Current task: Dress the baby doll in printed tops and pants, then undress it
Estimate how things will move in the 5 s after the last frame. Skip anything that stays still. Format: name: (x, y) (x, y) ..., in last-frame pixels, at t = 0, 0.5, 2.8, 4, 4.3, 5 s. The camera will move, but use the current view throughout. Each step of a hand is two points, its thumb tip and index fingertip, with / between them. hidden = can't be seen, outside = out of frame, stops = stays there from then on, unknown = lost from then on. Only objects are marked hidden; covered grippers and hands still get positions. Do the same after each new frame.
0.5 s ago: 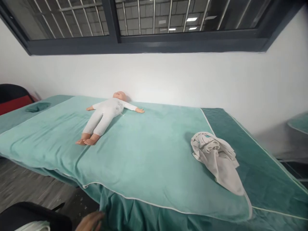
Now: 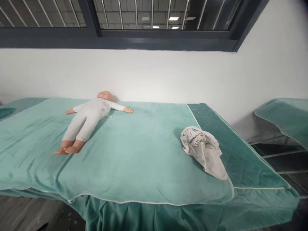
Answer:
white printed baby top: (208, 155) (208, 155) (147, 136) (156, 128) (150, 127) (151, 141)
teal-printed baby pants: (189, 134) (189, 134) (208, 152) (213, 160) stops

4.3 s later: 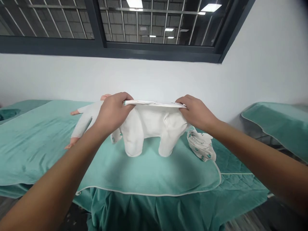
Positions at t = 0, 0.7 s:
white printed baby top: (152, 123) (149, 133)
left hand: (132, 104)/(134, 107) (124, 115)/(121, 119)

